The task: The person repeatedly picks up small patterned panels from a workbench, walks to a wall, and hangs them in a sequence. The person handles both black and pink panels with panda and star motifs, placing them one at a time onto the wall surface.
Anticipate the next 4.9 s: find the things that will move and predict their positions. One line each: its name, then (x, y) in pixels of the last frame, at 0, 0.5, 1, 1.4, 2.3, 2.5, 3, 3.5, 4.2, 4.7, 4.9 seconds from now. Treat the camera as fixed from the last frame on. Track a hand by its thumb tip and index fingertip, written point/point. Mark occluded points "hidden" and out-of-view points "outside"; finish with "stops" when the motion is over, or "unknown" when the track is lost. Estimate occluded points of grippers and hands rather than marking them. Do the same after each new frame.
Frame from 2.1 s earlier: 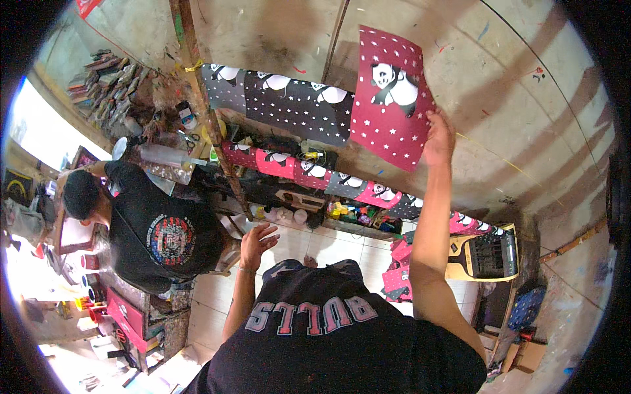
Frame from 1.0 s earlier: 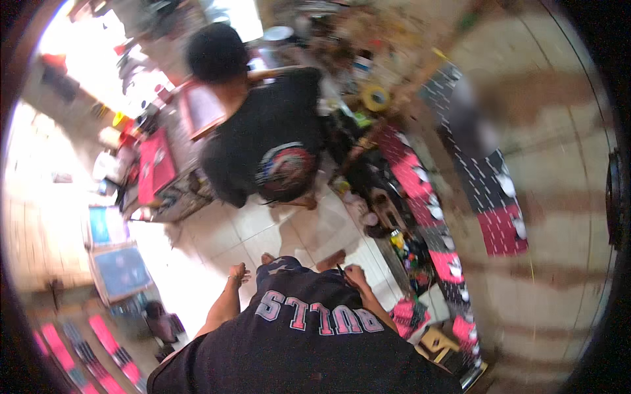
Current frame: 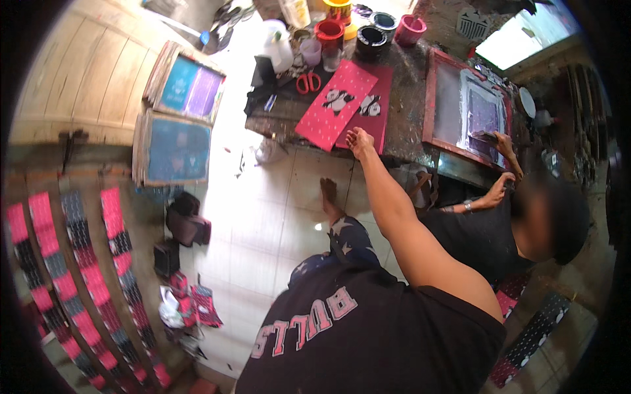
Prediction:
pink panda panel: (336, 104) (333, 98) (322, 145) (358, 197) (403, 344) (401, 366) outside outside (491, 391) stops
left hand: (280, 290)/(282, 289) (244, 199)/(249, 202) (238, 177)/(243, 180) (250, 185)/(252, 189) (344, 217)/(342, 215) (375, 231)/(371, 235) (418, 265)/(412, 263) (421, 275)/(417, 275) (425, 307)/(421, 305) (388, 306)/(385, 307) (354, 295)/(352, 302)
right hand: (353, 130)/(351, 132) (336, 111)/(335, 113) (348, 153)/(347, 153) (382, 207)/(384, 205) (399, 346)/(401, 343) (394, 365)/(397, 363) outside outside (475, 393)/(476, 391) (404, 339)/(402, 340) (421, 321)/(417, 321)

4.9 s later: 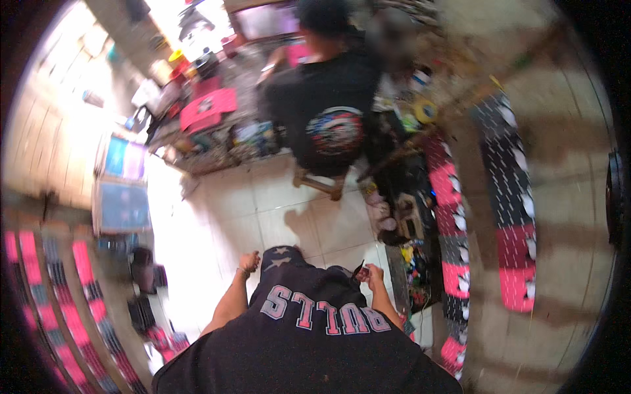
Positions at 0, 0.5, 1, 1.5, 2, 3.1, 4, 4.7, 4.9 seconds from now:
pink panda panel: (208, 106) (208, 106) (208, 106) (207, 108) (192, 103) (283, 279) (515, 348) (510, 317) (513, 317)
left hand: (257, 252)/(259, 260) (224, 281)/(228, 291) (200, 288)/(206, 293) (190, 272)/(193, 277) (146, 204)/(148, 211) (226, 208)/(222, 213) (352, 230)/(349, 235) (329, 278)/(326, 274) (334, 273)/(330, 274)
right hand: (368, 266)/(364, 268) (294, 200)/(295, 202) (241, 131)/(239, 131) (220, 120)/(218, 121) (208, 106)/(210, 109) (297, 289)/(298, 287) (505, 370)/(509, 365) (517, 334)/(519, 329) (494, 337)/(495, 333)

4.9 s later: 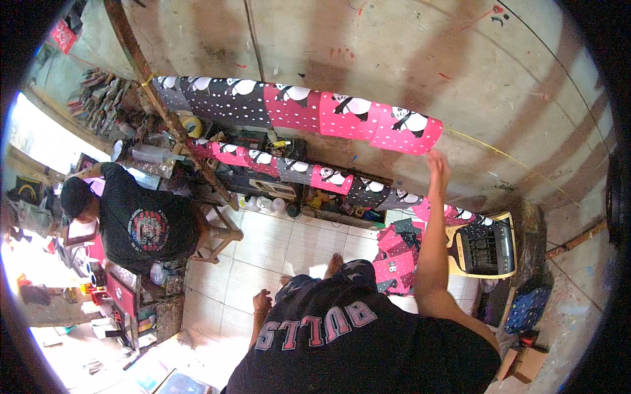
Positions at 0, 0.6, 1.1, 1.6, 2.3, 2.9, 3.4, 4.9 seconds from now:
pink panda panel: (122, 297) (122, 297) (122, 297) (122, 297) (122, 297) (122, 297) (122, 297) (123, 353)
left hand: (266, 290)/(269, 292) (235, 316)/(237, 322) (206, 334)/(215, 340) (195, 346)/(205, 351) (143, 349)/(150, 354) (161, 363)/(168, 368) (170, 379)/(175, 382) (122, 361)/(122, 357)
right hand: (430, 162)/(428, 158) (316, 254)/(325, 255) (200, 300)/(204, 291) (142, 337)/(141, 327) (126, 344)/(123, 338) (133, 284)/(137, 285) (129, 286)/(130, 287) (134, 326)/(136, 328)

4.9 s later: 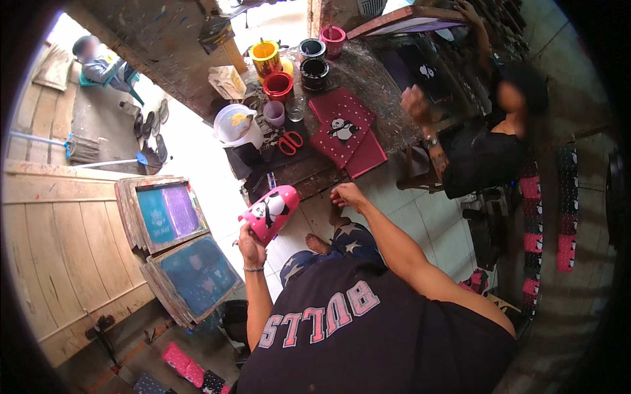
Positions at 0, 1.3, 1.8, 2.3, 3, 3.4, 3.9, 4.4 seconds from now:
pink panda panel: (270, 212) (268, 200) (335, 190) (453, 246) (512, 256) (531, 244) (523, 252) (538, 261)
maroon panda panel: (342, 129) (344, 133) (420, 231) (476, 313) (508, 321) (565, 297) (563, 280) (564, 277)
left hand: (247, 222)/(254, 215) (243, 210)/(254, 200) (313, 191)/(310, 188) (444, 233)/(442, 230) (508, 241)/(507, 244) (527, 231)/(528, 232) (522, 246)/(522, 245) (537, 255)/(536, 253)
right hand: (335, 186)/(333, 190) (350, 143)/(350, 145) (429, 227)/(427, 228) (471, 318)/(469, 316) (504, 329)/(502, 329) (560, 305)/(560, 305) (563, 285)/(563, 284) (552, 289)/(551, 287)

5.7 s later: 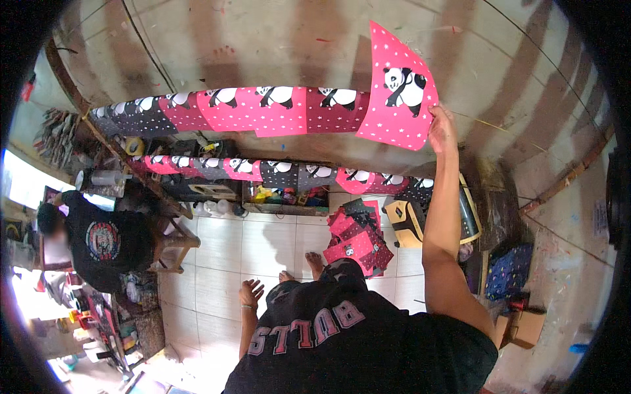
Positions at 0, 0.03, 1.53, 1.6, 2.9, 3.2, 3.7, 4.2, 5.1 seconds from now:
pink panda panel: (399, 91) (398, 92) hidden hidden hidden (388, 116) stops
black panda panel: hidden hidden (104, 309) (104, 309) (104, 309) (104, 309) (104, 310) (92, 321) (107, 355)
left hand: (244, 280)/(253, 278) (246, 283)/(255, 281) (212, 359)/(220, 359) (214, 368)/(223, 369) (100, 352)/(95, 351) (97, 351)/(91, 343) (107, 365)/(104, 361) (101, 359)/(103, 356) (105, 364)/(104, 363)
right hand: (431, 108)/(429, 101) (427, 108)/(424, 101) (213, 287)/(218, 280) (196, 291)/(203, 286) (109, 329)/(112, 326) (113, 309)/(113, 311) (107, 302)/(109, 303) (92, 315)/(93, 313) (106, 299)/(109, 301)

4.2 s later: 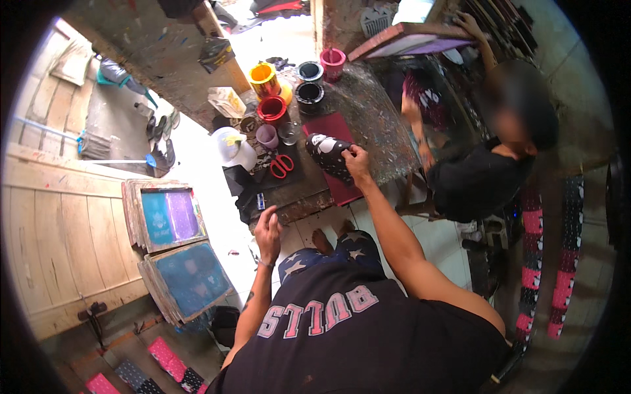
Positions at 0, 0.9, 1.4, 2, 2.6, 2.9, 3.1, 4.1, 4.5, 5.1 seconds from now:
black panda panel: (330, 155) (293, 221) (276, 244) (266, 244) (397, 287) (456, 322) (472, 335) (515, 333) (507, 341) (509, 358)
maroon panda panel: (426, 98) (426, 98) (332, 156) (350, 184) (444, 340) (451, 386) outside (557, 349) (548, 341) (550, 354)
left hand: (275, 215)/(275, 208) (264, 225)/(266, 223) (249, 257)/(252, 255) (236, 237)/(243, 236) (397, 273)/(389, 274) (458, 307)/(454, 309) (477, 323)/(474, 319) (519, 325)/(518, 327) (511, 337)/(510, 339) (509, 354)/(509, 354)
right hand: (345, 152)/(346, 152) (365, 161)/(360, 163) (348, 163)/(346, 167) (365, 183)/(365, 182) (444, 348)/(442, 344) (448, 383)/(448, 379) outside/(454, 391) (551, 359)/(552, 356) (550, 345)/(549, 343) (509, 357)/(509, 354)

